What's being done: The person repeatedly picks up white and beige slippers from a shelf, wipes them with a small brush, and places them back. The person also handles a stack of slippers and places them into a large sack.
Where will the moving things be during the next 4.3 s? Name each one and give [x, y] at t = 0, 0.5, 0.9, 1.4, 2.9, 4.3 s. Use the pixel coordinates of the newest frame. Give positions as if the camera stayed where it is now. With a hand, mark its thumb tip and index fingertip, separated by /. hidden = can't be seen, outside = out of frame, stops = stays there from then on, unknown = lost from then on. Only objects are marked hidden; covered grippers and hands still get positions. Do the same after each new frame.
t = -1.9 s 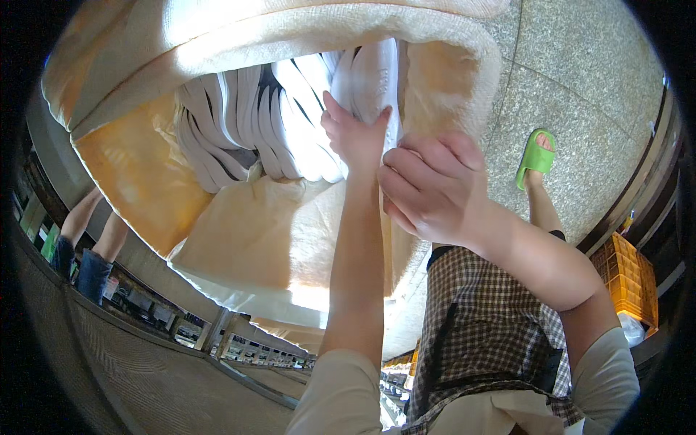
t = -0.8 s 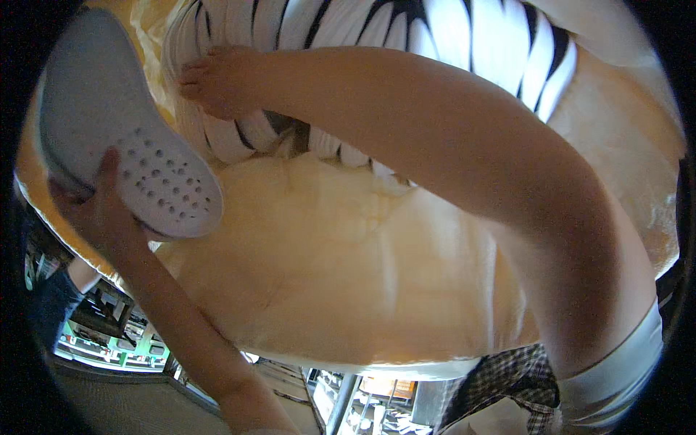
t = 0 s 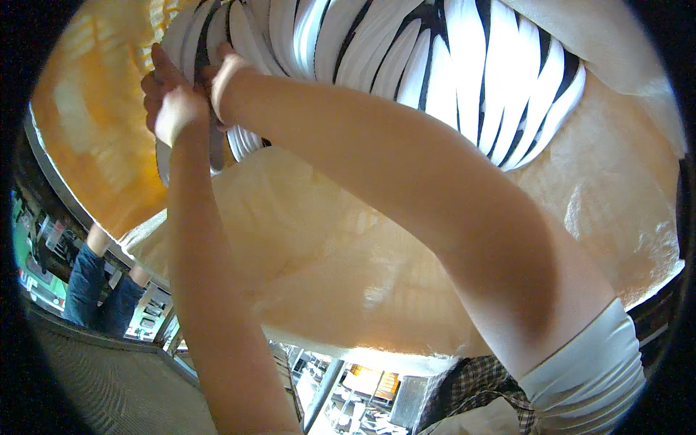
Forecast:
pair of white shoe soles: [190, 82] [209, 67] [220, 63] [211, 76] hidden hidden
left hand: [201, 70]/[149, 56] [209, 43]/[173, 43] [246, 80]/[202, 70] [319, 212]/[293, 184] [417, 419]/[411, 410] [339, 393]/[332, 384]
right hand: [226, 120]/[216, 97] [274, 134]/[253, 126] [352, 197]/[333, 188] [524, 391]/[516, 386] outside [241, 407]/[229, 399]

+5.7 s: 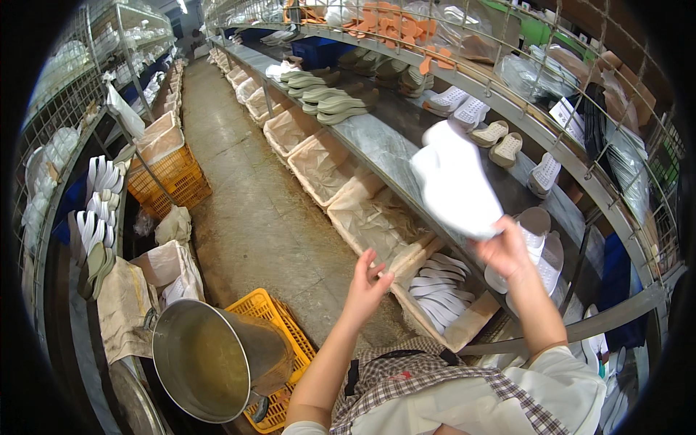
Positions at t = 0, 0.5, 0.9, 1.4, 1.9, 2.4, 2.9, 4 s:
pair of white shoe soles: [457, 183] [361, 283] [378, 289] [366, 282] [368, 272] [374, 273] [380, 275] [382, 288]
left hand: [392, 273]/[368, 248] [345, 280]/[368, 276] [369, 286]/[392, 282] [354, 274]/[376, 268] [362, 280]/[375, 261] [367, 294]/[367, 266] [375, 275]/[376, 261] [373, 286]/[385, 269]
right hand: [496, 223]/[476, 210] [389, 272]/[378, 251] [398, 262]/[379, 251] [425, 255]/[407, 244] [413, 285]/[399, 267] [401, 325]/[402, 271] [427, 294]/[414, 275] [452, 303]/[423, 278]

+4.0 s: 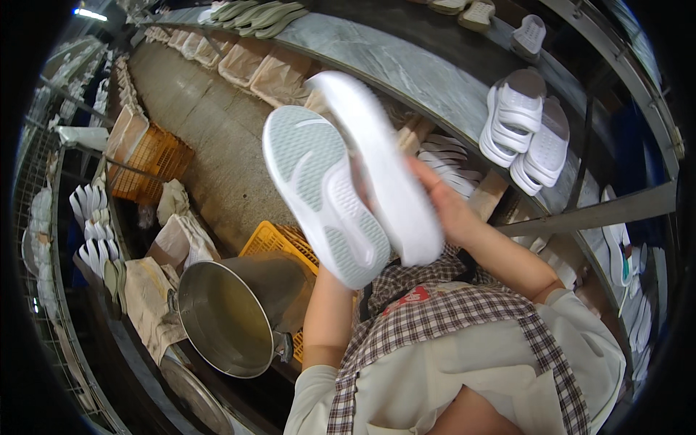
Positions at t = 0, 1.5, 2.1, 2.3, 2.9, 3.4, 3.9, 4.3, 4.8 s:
pair of white shoe soles: [353, 183] [503, 150] [558, 132] stops
pair of white shoe soles: [529, 38] [529, 38] [529, 38] [529, 38] [529, 38] [531, 47] [514, 32] [443, 27] [384, 155]
left hand: [339, 183]/[354, 159] [447, 185]/[406, 127] [408, 192]/[402, 171] [400, 194]/[396, 176] [387, 197]/[386, 188] [382, 216]/[378, 212] [391, 216]/[385, 209] [382, 199]/[373, 185] [369, 159]/[391, 153]
right hand: [437, 184]/[397, 159] [515, 170]/[494, 142] [575, 109]/[562, 115] [585, 117]/[572, 116] [536, 39]/[538, 42] [531, 63]/[533, 64] [529, 33]/[528, 33] [478, 33]/[467, 34] [416, 141]/[414, 123]

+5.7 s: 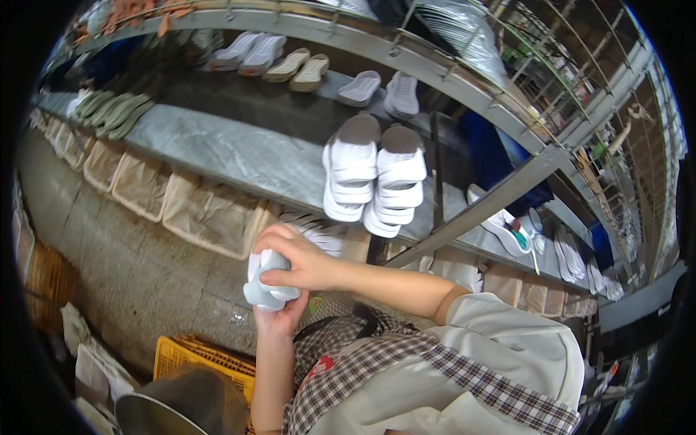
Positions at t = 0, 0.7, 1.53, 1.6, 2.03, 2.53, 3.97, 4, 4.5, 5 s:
pair of white shoe soles: [271, 279] [324, 297] [460, 306] [465, 304] [478, 293] [480, 300] [509, 300] [510, 300] [507, 289] [499, 286]
small white brush: [534, 258] [534, 258] [534, 258] [534, 258] [530, 253] [529, 222] [527, 240] [530, 238] [521, 257] [514, 278]
left hand: [258, 268]/[276, 256] [309, 281]/[332, 282] [453, 305]/[445, 286] [458, 302]/[450, 283] [473, 271]/[464, 253] [476, 273]/[464, 260] [500, 288]/[494, 274] [501, 289]/[495, 274] [501, 288]/[493, 269] [494, 287]/[487, 270]
right hand: [265, 281]/[261, 256] [316, 292]/[316, 275] [515, 263]/[517, 259] [527, 260]/[529, 256] [530, 263]/[532, 263] [535, 226]/[533, 225] [529, 255]/[526, 249] [534, 249]/[530, 243] [525, 271]/[525, 262] [519, 291]/[520, 282]

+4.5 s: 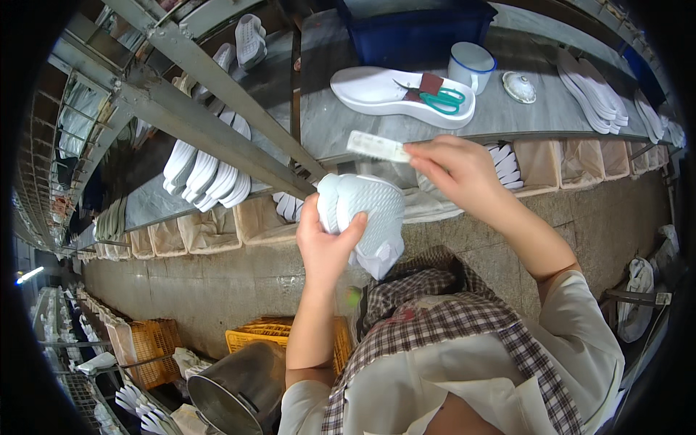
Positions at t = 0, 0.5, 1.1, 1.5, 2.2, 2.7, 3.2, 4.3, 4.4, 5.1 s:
pair of white shoe soles: [365, 217] [355, 216] [370, 217] [369, 213] [365, 217] [315, 233] [229, 278] [174, 275] [182, 277] [274, 274]
small white brush: [385, 149] [375, 194] [374, 164] [382, 186] [509, 116] [503, 120] [503, 120] [503, 120] [503, 120] [498, 109]
left hand: [364, 215]/[337, 192] [359, 215]/[333, 195] [377, 224]/[349, 198] [376, 224]/[348, 196] [325, 211]/[300, 186] [272, 225]/[256, 213] [202, 287]/[202, 267] [166, 270]/[170, 255] [171, 273]/[175, 257] [257, 250]/[276, 244]
right hand: [418, 166]/[411, 151] [409, 211]/[404, 194] [404, 184]/[399, 168] [418, 206]/[414, 187] [518, 125]/[516, 119] [392, 245]/[376, 193] [258, 298]/[243, 246] [176, 285]/[173, 257] [184, 282]/[179, 258] [503, 122]/[508, 120]

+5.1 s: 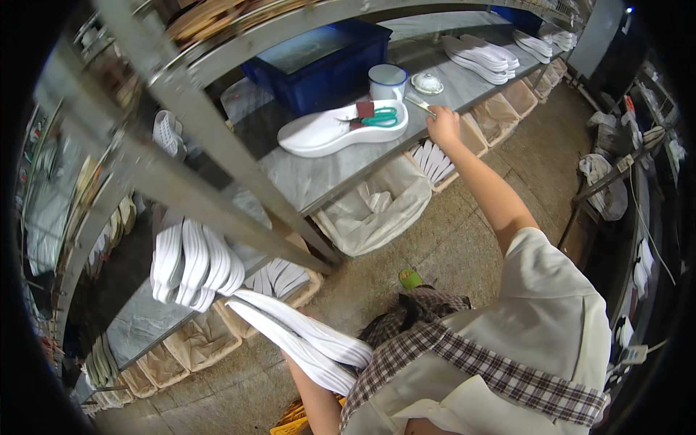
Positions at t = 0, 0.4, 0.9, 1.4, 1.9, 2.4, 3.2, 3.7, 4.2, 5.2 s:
pair of white shoe soles: [304, 339] [365, 267] [374, 261] [385, 249] [392, 251] [397, 252] [396, 256] [393, 258] [390, 261] [396, 254]
small white brush: [422, 107] [438, 87] [394, 72] [391, 181] [419, 195] [402, 170] [386, 176] [394, 189] [387, 141] [401, 94]
left hand: [276, 325]/[291, 311] [345, 260]/[352, 249] [347, 247]/[354, 240] [362, 230]/[354, 221] [373, 232]/[359, 221] [372, 237]/[354, 227] [371, 240]/[358, 231] [371, 243]/[357, 236] [363, 249]/[358, 237] [378, 241]/[360, 228]
right hand: [428, 116]/[431, 112] [442, 103]/[440, 95] [403, 73]/[403, 71] [412, 174]/[399, 166] [432, 191]/[420, 184] [421, 173]/[409, 167] [412, 178]/[399, 172] [418, 192]/[407, 184] [411, 145]/[398, 137] [421, 111]/[413, 99]

